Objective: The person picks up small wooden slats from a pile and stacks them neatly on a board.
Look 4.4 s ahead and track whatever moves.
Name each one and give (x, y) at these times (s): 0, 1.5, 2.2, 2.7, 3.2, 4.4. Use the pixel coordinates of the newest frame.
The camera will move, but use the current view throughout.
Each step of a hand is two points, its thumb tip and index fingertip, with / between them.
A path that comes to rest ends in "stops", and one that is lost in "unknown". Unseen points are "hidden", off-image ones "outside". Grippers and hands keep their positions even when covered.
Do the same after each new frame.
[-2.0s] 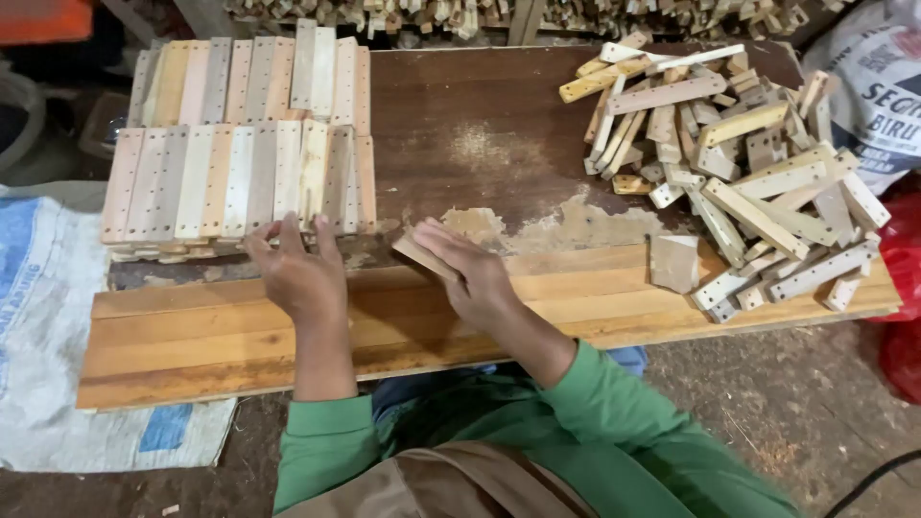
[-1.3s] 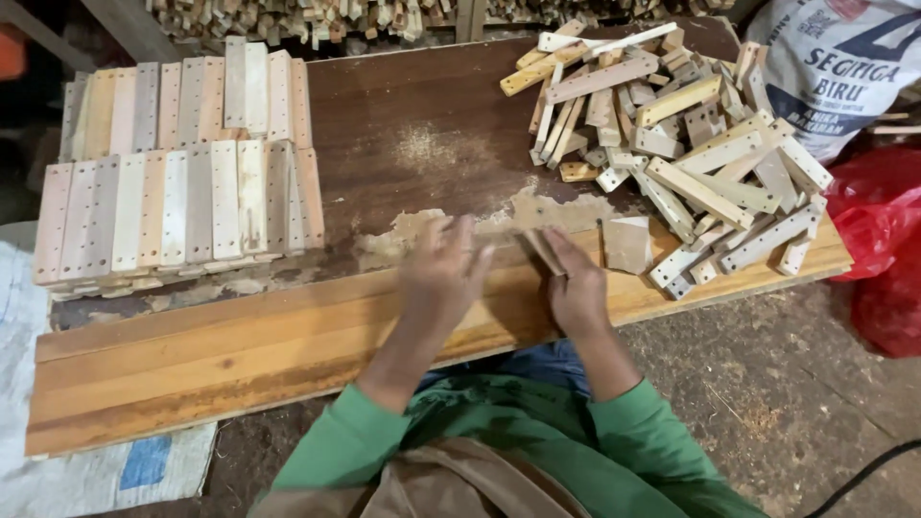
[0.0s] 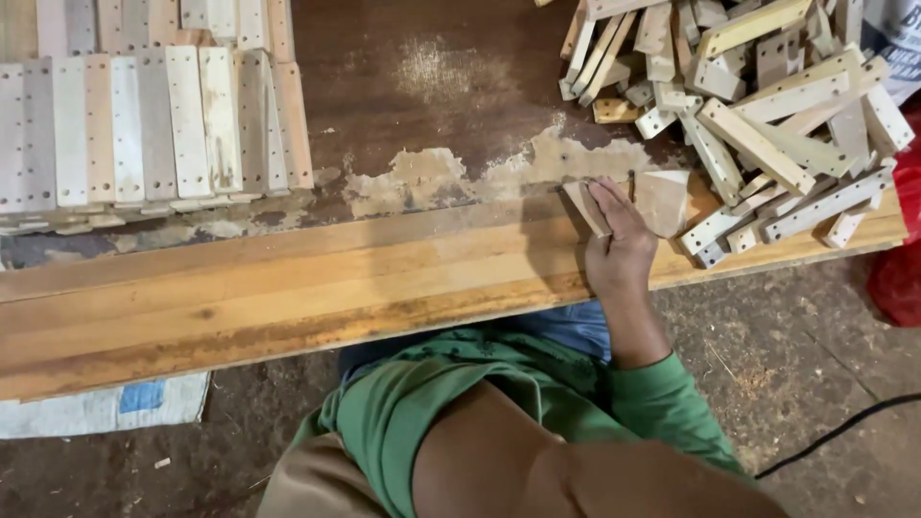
brown sandpaper block: (586, 209) (573, 204) (609, 203) (484, 238) (459, 268) (480, 241)
grayish wooden slat with holes: (596, 56) (596, 56) (559, 118) (508, 222) stops
right hand: (599, 210)/(583, 188) (582, 216)/(572, 197) (621, 214)/(609, 176) (513, 235)/(489, 209) (493, 267)/(458, 228) (503, 257)/(486, 207)

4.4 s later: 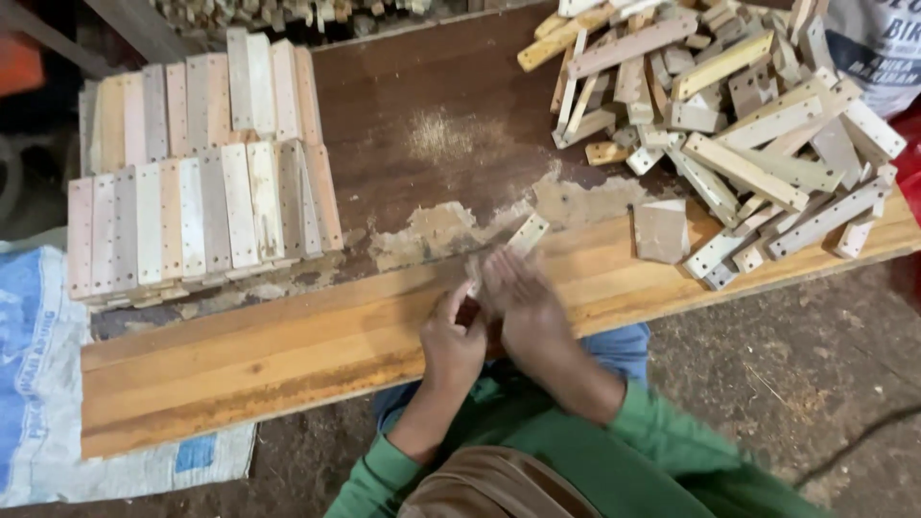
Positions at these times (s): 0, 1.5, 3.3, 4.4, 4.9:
brown sandpaper block: (492, 279) (497, 270) (520, 239) (491, 268) (488, 269)
left hand: (490, 304)/(473, 277) (484, 298)/(473, 288) (488, 296)/(445, 271) (486, 292)/(449, 263) (479, 290)/(466, 280)
right hand: (515, 291)/(494, 248) (518, 280)/(488, 245) (543, 263)/(518, 225) (515, 291)/(482, 248) (522, 274)/(487, 240)

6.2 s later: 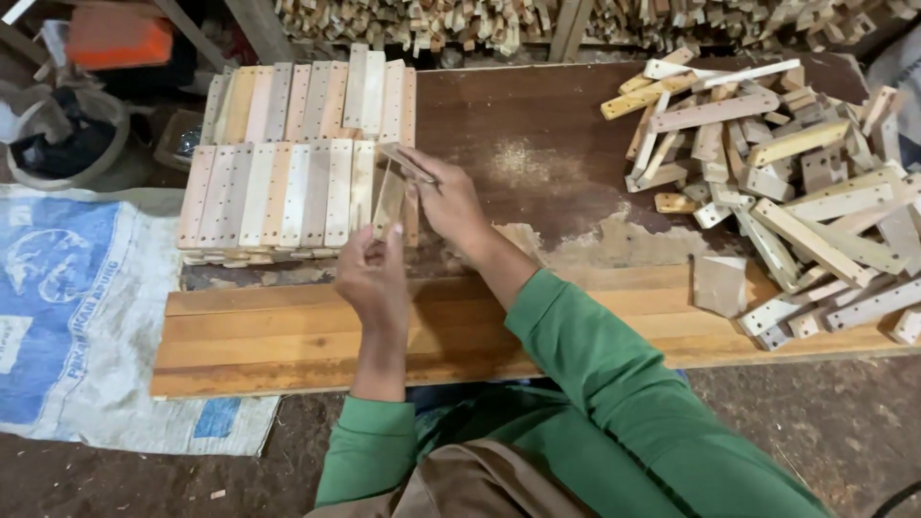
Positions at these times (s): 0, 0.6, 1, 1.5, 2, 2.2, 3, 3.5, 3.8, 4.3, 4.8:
brown sandpaper block: (404, 163) (375, 168) (389, 168) (703, 251) (713, 251) (693, 248) (597, 276) (563, 303) (600, 256) (589, 268) (551, 311)
cream wooden slat with holes: (658, 155) (658, 155) (658, 155) (658, 155) (664, 180) (609, 250) (588, 281) stops
left hand: (400, 231)/(373, 229) (392, 241)/(384, 244) (392, 238)/(382, 242) (640, 210)/(637, 182) (641, 202)/(631, 195) (600, 259)/(592, 239) (569, 313)/(552, 293) (564, 323)/(551, 296) stops
right hand: (418, 181)/(402, 148) (399, 180)/(372, 146) (403, 174)/(383, 148) (694, 243)/(705, 239) (700, 247)/(723, 232) (685, 248)/(703, 225) (604, 306)/(587, 266) (583, 323)/(564, 277) (611, 274)/(601, 246) (597, 301)/(581, 266) (571, 334)/(552, 282)

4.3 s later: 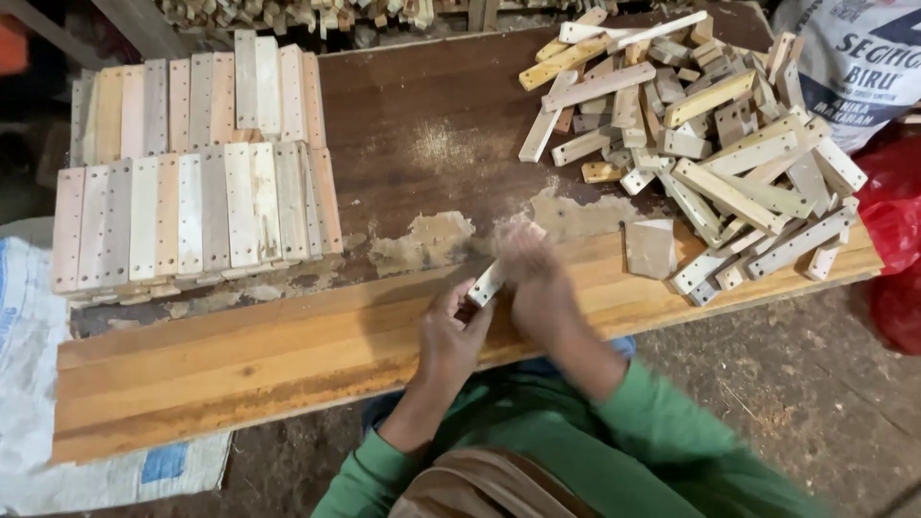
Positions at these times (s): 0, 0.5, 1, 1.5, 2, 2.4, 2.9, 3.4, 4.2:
brown sandpaper block: (515, 248) (477, 300) (519, 234) (511, 256) (477, 296) (539, 239) (523, 250) (522, 233) (518, 244)
left hand: (491, 304)/(474, 286) (488, 307)/(471, 287) (485, 296)/(464, 280) (481, 302)/(452, 318) (478, 303)/(457, 316) (494, 300)/(477, 288) (491, 306)/(445, 272) stops
right hand: (526, 281)/(507, 246) (501, 319)/(473, 270) (533, 258)/(512, 223) (527, 278)/(497, 244) (496, 301)/(471, 285) (555, 255)/(535, 221) (529, 272)/(509, 233) (534, 254)/(516, 215) (536, 267)/(509, 229)

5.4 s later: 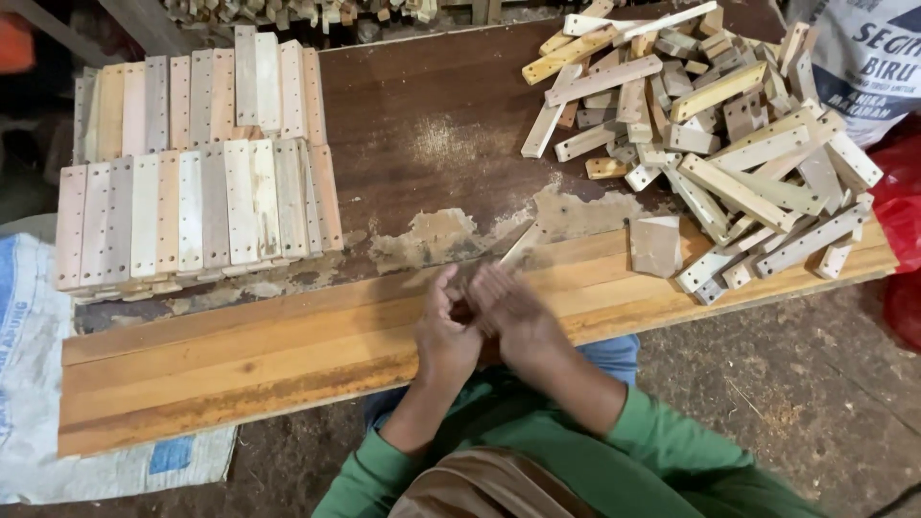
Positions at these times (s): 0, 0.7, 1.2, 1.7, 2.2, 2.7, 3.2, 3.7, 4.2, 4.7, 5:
brown sandpaper block: (482, 295) (493, 281) (506, 256) (484, 219) (165, 120) (129, 112) (281, 153) (561, 226) (545, 215) (458, 298) (482, 282)
cream wooden slat with holes: (505, 262) (506, 261) (506, 260) (383, 224) (133, 127) (89, 110) (71, 110) stops
whitish wooden slat with holes: (550, 112) (550, 112) (550, 112) (550, 112) (550, 112) (550, 112) (550, 112) (550, 112) (497, 240) (489, 262) (488, 267)
left hand: (486, 302)/(451, 269) (479, 296)/(473, 302) (489, 306)/(476, 298) (383, 267)/(365, 257) (188, 197)/(149, 202) (120, 155)/(95, 154) (189, 114)/(152, 95) (545, 169)/(520, 129) (469, 272)/(467, 256) (462, 304)/(451, 276) (467, 308)/(455, 281)
right hand: (509, 312)/(477, 273) (514, 292)/(482, 267) (531, 280)/(504, 239) (488, 203)/(475, 192) (157, 151)/(181, 130) (92, 127)/(127, 103) (257, 101)/(264, 109) (559, 216)/(580, 218) (548, 231)/(537, 200) (476, 309)/(440, 281) (494, 310)/(470, 270)

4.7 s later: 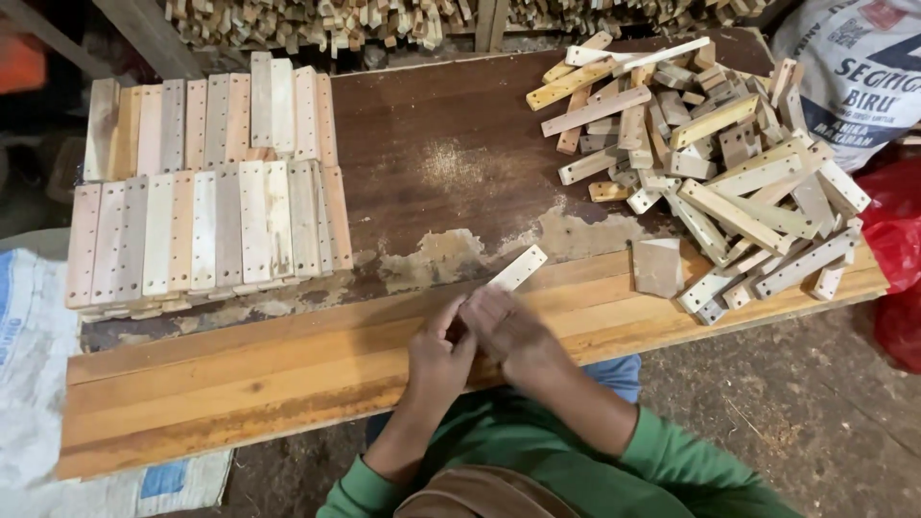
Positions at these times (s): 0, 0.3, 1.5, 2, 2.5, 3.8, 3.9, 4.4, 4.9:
brown sandpaper block: (476, 317) (493, 301) (524, 264) (494, 295) (460, 346) (462, 335) (523, 256) (525, 249) (526, 266)
left hand: (475, 323)/(465, 295) (480, 327)/(467, 299) (484, 328)/(467, 303) (484, 326)/(468, 302) (470, 320)/(463, 300) (470, 320)/(463, 319) stops
right hand: (494, 328)/(459, 300) (505, 329)/(481, 289) (531, 295)/(509, 257) (516, 304)/(492, 271) (489, 348)/(450, 309) (483, 335)/(450, 310) (534, 273)/(509, 249) (538, 268)/(520, 230) (530, 288)/(508, 248)

